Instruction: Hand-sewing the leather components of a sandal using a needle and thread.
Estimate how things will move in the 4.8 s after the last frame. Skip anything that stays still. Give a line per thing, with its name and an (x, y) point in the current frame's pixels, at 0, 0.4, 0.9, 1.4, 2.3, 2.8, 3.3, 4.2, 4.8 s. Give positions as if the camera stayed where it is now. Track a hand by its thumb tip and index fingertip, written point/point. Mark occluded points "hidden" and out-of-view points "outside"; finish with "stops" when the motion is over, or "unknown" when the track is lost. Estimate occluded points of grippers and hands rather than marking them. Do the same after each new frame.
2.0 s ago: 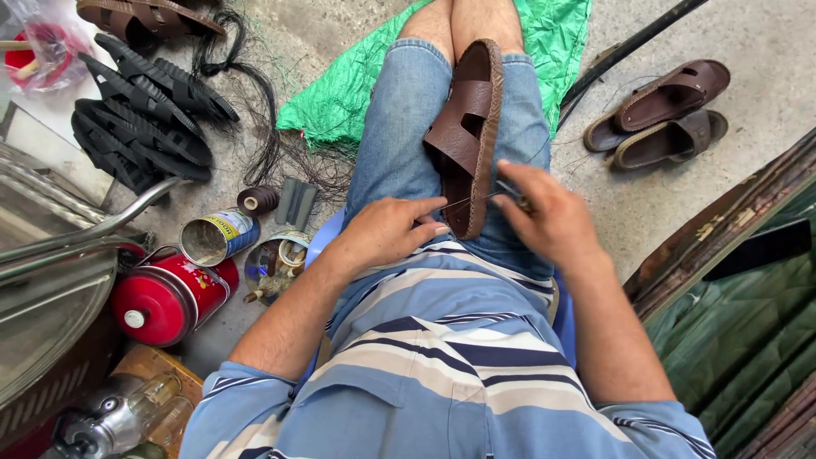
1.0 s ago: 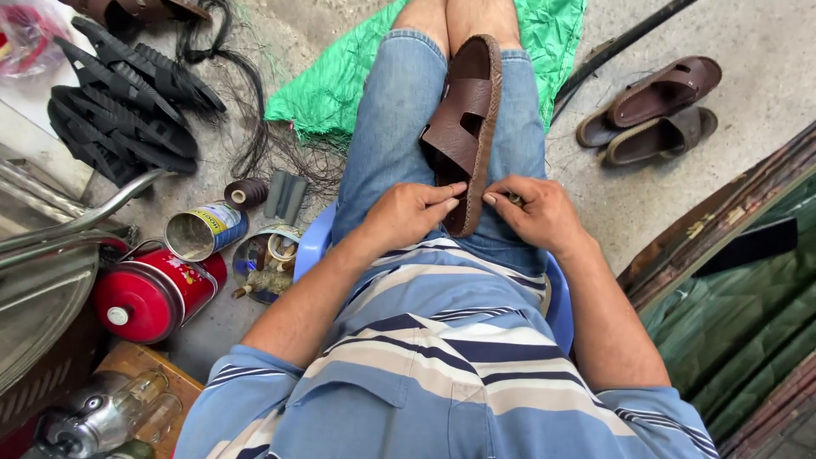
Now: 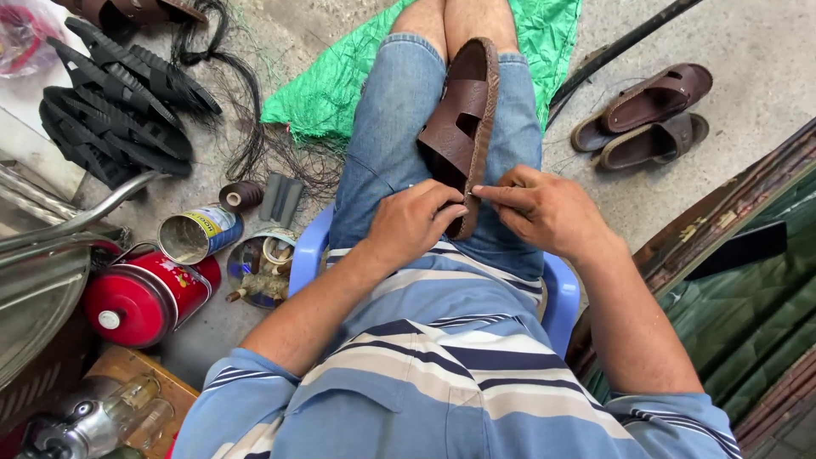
brown leather sandal: (463, 136) (464, 134) (463, 149) (463, 149) (464, 150) (462, 156) stops
metal sewing awl: (482, 196) (483, 197) (474, 212) (469, 216) (505, 237) (521, 203) (505, 224) (507, 247) (484, 222)
thin dark sewing thread: (370, 172) (374, 177) (447, 219) (453, 221) (466, 233) (452, 223) (451, 224) (477, 249) (368, 197)
left hand: (462, 210)/(464, 196) (472, 204)/(474, 197) (432, 236)/(431, 230) (449, 223)/(445, 208) (462, 235)/(479, 194) (439, 223)/(438, 214) (432, 239)/(442, 227) (464, 250)/(468, 240) (451, 239)/(458, 221)
right hand: (499, 210)/(481, 192) (497, 209)/(484, 194) (489, 233)/(476, 215) (482, 231)/(469, 215) (481, 240)/(475, 237) (501, 198)/(506, 200) (501, 223)/(501, 195) (489, 256)/(482, 238) (504, 238)/(485, 221)

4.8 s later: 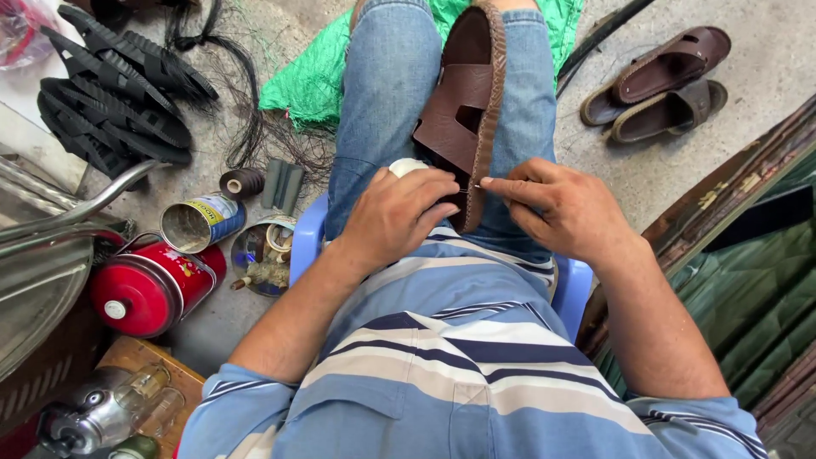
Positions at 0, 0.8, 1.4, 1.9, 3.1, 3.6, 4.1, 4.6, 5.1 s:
metal sewing awl: (488, 187) (485, 183) (483, 181) (483, 184) (501, 195) (526, 185) (551, 175) (534, 178) (519, 181)
thin dark sewing thread: (363, 162) (372, 176) (464, 196) (464, 186) (454, 187) (454, 184) (450, 190) (450, 185) (458, 189)
left hand: (453, 205)/(460, 185) (474, 196)/(477, 189) (453, 211)/(453, 206) (453, 194)/(450, 172) (440, 210)/(438, 180) (421, 184)/(434, 172) (420, 192)/(431, 173) (406, 195)/(418, 172) (444, 206)/(446, 199)
right hand: (510, 204)/(490, 186) (503, 208)/(484, 186) (498, 199)/(488, 184) (496, 198)/(486, 185) (473, 204)/(465, 199) (632, 137)/(629, 127) (526, 173)/(535, 128) (753, 216)/(779, 190) (495, 185)/(500, 174)

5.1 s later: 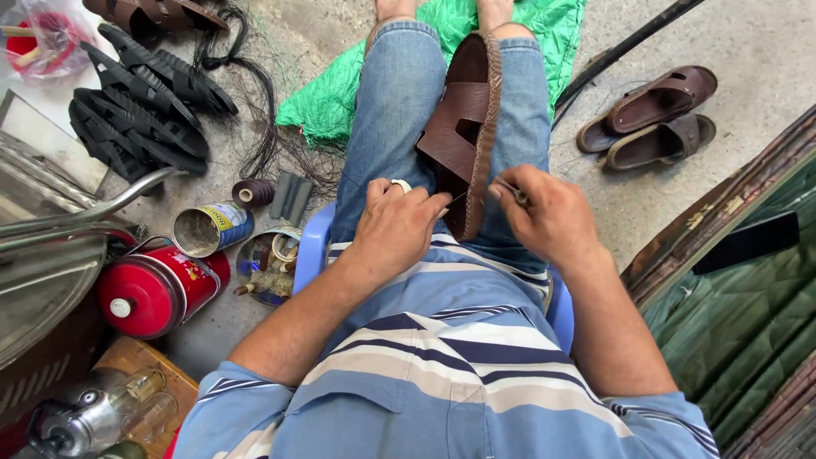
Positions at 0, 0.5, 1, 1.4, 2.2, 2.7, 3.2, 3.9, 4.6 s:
metal sewing awl: (513, 191) (513, 196) (513, 211) (498, 199) (482, 188) (479, 187) (475, 187) (475, 189) (516, 206)
thin dark sewing thread: (456, 198) (464, 189) (479, 213) (443, 189) (370, 177) (359, 171) (454, 189) (462, 195) (469, 202)
left hand: (443, 212)/(444, 206) (455, 209)/(455, 184) (467, 220)/(474, 197) (218, 159)/(210, 147) (468, 198)/(475, 187) (460, 198)/(466, 187) (449, 195)/(454, 182) (456, 197)/(471, 179) (450, 210)/(466, 170)
right hand: (491, 194)/(495, 185) (491, 195)/(486, 186) (490, 215)/(490, 205) (514, 210)/(491, 189) (500, 202)/(484, 190) (485, 196)/(478, 183) (482, 200)/(472, 184) (485, 204)/(475, 185) (499, 203)/(496, 201)

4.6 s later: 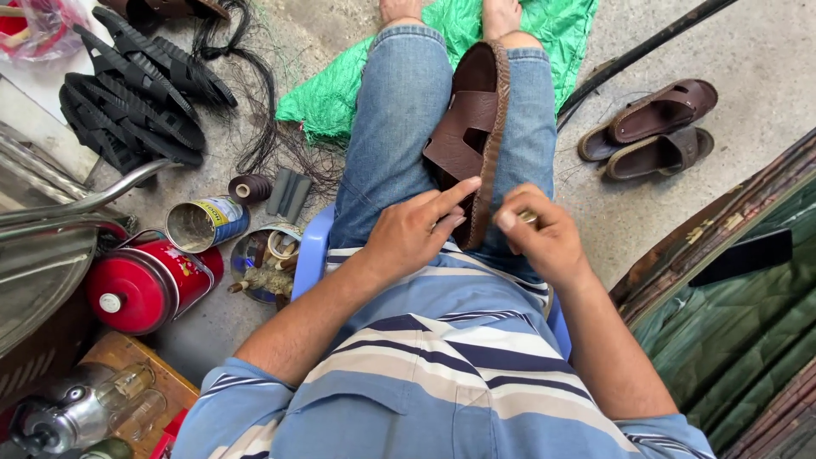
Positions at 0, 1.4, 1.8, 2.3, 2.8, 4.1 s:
metal sewing awl: (524, 217) (526, 198) (522, 229) (500, 201) (491, 197) (486, 200)
thin dark sewing thread: (477, 212) (472, 191) (463, 193) (452, 194) (380, 192) (475, 206)
left hand: (457, 219)/(475, 179) (467, 218)/(460, 187) (471, 229)/(474, 202) (282, 175)/(276, 200) (474, 208)/(475, 199) (463, 212)/(471, 201)
right hand: (507, 213)/(504, 211) (496, 192)/(497, 187) (486, 230)/(491, 227) (517, 213)/(495, 193) (514, 215)/(493, 193) (495, 207)/(484, 195)

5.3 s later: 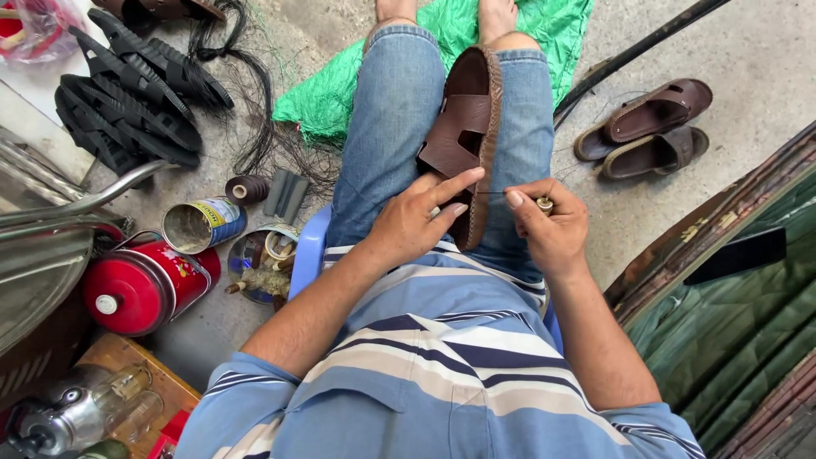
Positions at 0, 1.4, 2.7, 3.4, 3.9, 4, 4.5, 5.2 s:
metal sewing awl: (538, 203) hidden (511, 186) (484, 190) (482, 192) (482, 192) (484, 193) (525, 193)
thin dark sewing thread: (490, 193) (455, 194) (441, 192) (448, 194) (454, 195) (455, 197) (459, 190) (501, 187)
left hand: (459, 208)/(475, 168) (437, 207)/(444, 193) (358, 186)/(363, 204) (455, 216)/(464, 179) (440, 205)/(444, 180) (432, 213)/(440, 204) (443, 197)/(438, 177) (481, 208)/(487, 185)
right hand: (509, 193)/(510, 187) outside/(810, 123) (517, 201)/(506, 174) (503, 208)/(486, 194) (490, 208)/(487, 195) (493, 206)/(484, 195) (489, 204)/(482, 191) (545, 217)/(519, 186)

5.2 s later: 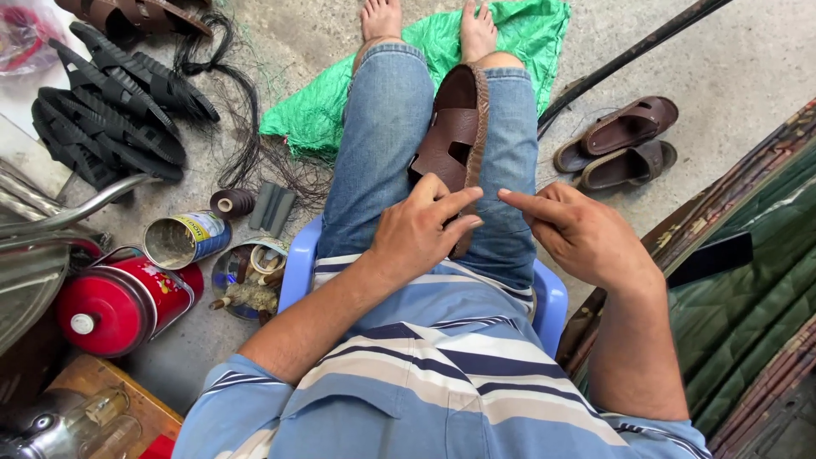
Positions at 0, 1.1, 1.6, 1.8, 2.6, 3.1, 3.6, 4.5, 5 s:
metal sewing awl: (513, 204) hidden (506, 205) (506, 212) (491, 205) (481, 202) (481, 193) (479, 199) (479, 200)
thin dark sewing thread: (490, 199) (448, 216) (463, 203) (461, 205) (440, 203) hidden hidden hidden hidden
left hand: (471, 219)/(477, 197) (439, 219)/(432, 193) (445, 274)/(458, 254) (458, 228)/(442, 201) (404, 211)/(407, 184) (461, 227)/(457, 184) (471, 217)/(469, 180) (447, 214)/(457, 200) (440, 213)/(472, 186)
right hand: (532, 226)/(507, 197) (606, 201)/(605, 176) (480, 202)/(480, 193) (481, 208)/(479, 201) (499, 218)/(487, 200) (498, 217)/(482, 201) (491, 204)/(479, 192) (483, 207)/(477, 192) (486, 214)/(479, 197)

